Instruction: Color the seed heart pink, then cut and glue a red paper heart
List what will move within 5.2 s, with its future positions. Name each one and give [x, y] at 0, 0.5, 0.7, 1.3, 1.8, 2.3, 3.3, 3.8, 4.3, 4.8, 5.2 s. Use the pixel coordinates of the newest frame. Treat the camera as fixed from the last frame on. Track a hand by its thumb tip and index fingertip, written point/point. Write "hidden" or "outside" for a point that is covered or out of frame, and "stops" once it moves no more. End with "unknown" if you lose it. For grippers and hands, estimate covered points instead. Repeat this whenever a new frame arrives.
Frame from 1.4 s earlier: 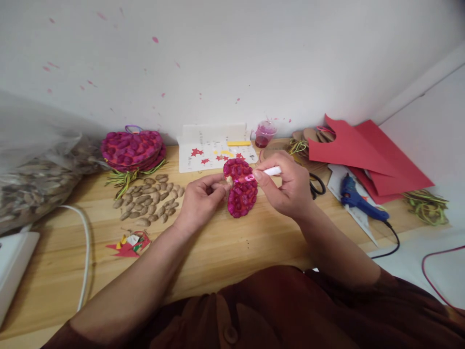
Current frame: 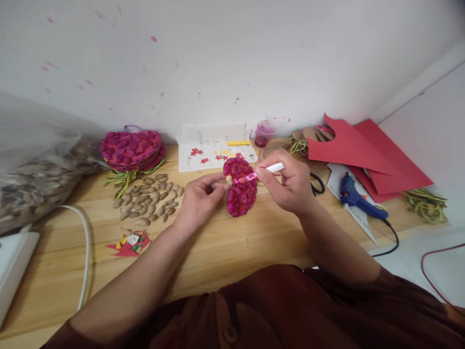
left hand: [232, 185]/[231, 177] [232, 186]/[230, 177] [231, 186]/[230, 177] [232, 186]/[230, 177] [232, 185]/[229, 177] [232, 185]/[231, 178] [234, 194]/[232, 201] [234, 189]/[230, 197] [234, 187]/[228, 195] stops

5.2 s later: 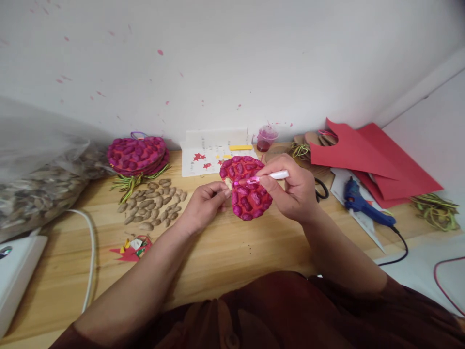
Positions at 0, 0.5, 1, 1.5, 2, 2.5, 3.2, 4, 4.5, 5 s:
pink seed heart ornament with tassel: [248, 188] [250, 190] [250, 191] [250, 192] [250, 192] [251, 193] [252, 198] [251, 197] [241, 190] [240, 190]
white-handled paintbrush: [262, 178] [260, 179] [262, 178] [261, 179] [263, 179] [261, 180] [263, 178] [268, 173] [289, 119] [271, 131]
right hand: [261, 181]/[259, 179] [261, 179]/[259, 179] [263, 180]/[261, 179] [262, 180]/[260, 180] [263, 180]/[262, 180] [261, 181]/[260, 181] [263, 177]/[264, 178] [270, 171]/[271, 174] [290, 111]/[292, 117] [268, 127]/[273, 132]

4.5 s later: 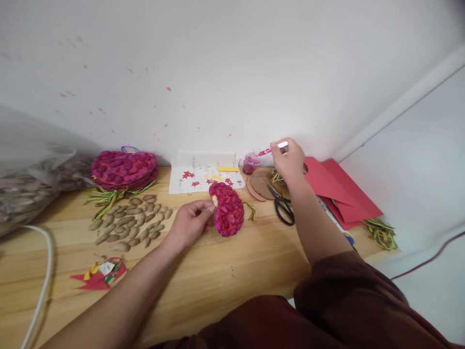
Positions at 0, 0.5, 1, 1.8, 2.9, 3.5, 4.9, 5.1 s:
white-handled paintbrush: [270, 150] [256, 157] [266, 156] [250, 194] [246, 197] [251, 192] [247, 195] [245, 196]
left hand: [221, 207]/[216, 215] [219, 206]/[217, 214] [217, 208]/[218, 211] [220, 210]/[223, 212] [220, 211]/[224, 212] [219, 210]/[224, 210] [216, 208]/[219, 210] [216, 209]/[219, 211]
right hand: [270, 145]/[272, 149] [253, 154]/[257, 158] [270, 151]/[270, 156] [250, 190]/[251, 191] [245, 196]/[244, 196] [251, 187]/[253, 190] [247, 195]/[246, 195] [246, 196]/[245, 196]

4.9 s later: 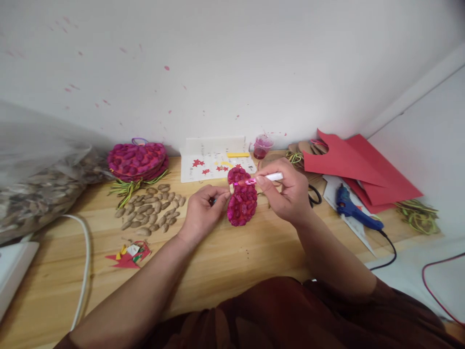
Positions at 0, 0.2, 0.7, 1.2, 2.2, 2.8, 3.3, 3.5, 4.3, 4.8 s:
white-handled paintbrush: [259, 179] [257, 180] [257, 182] [259, 179] [255, 184] [253, 186] [251, 188] stops
right hand: [259, 179]/[257, 179] [258, 180]/[256, 181] [258, 180]/[258, 182] [259, 178]/[259, 179] [253, 185]/[251, 187] [251, 187]/[248, 187] [249, 189]/[248, 191] stops

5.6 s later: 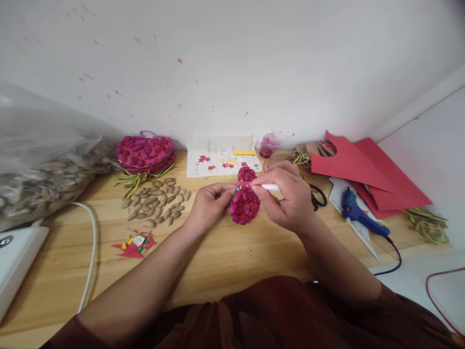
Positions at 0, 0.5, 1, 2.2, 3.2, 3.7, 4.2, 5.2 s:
white-handled paintbrush: [259, 186] [263, 186] [264, 182] [265, 180] [265, 181] [268, 178] [270, 173] [306, 148]
right hand: [257, 188]/[255, 188] [261, 188]/[259, 188] [262, 185]/[260, 185] [265, 183]/[262, 181] [265, 182]/[262, 181] [267, 180]/[265, 179] [270, 175]/[268, 174] [314, 144]/[311, 147]

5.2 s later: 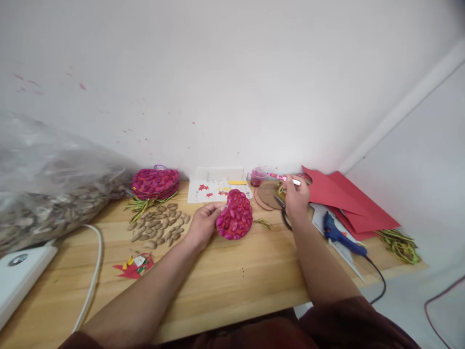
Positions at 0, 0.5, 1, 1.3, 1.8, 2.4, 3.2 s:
pink seed heart ornament with tassel: [235, 215] [234, 216] [234, 217] [237, 217] [229, 216] [229, 222] [244, 221]
white-handled paintbrush: [283, 178] [278, 181] [268, 173] [262, 175] stops
left hand: [229, 207]/[228, 209] [230, 211]/[225, 212] [231, 211]/[225, 212] [230, 211]/[226, 212] [224, 209]/[224, 204] [227, 212]/[227, 206] [238, 227]/[238, 224]
right hand: [287, 175]/[287, 177] [284, 176]/[283, 178] [271, 167]/[274, 170] [272, 183]/[270, 186] [263, 223]/[252, 219] [250, 251]/[248, 252] [257, 248]/[260, 247]

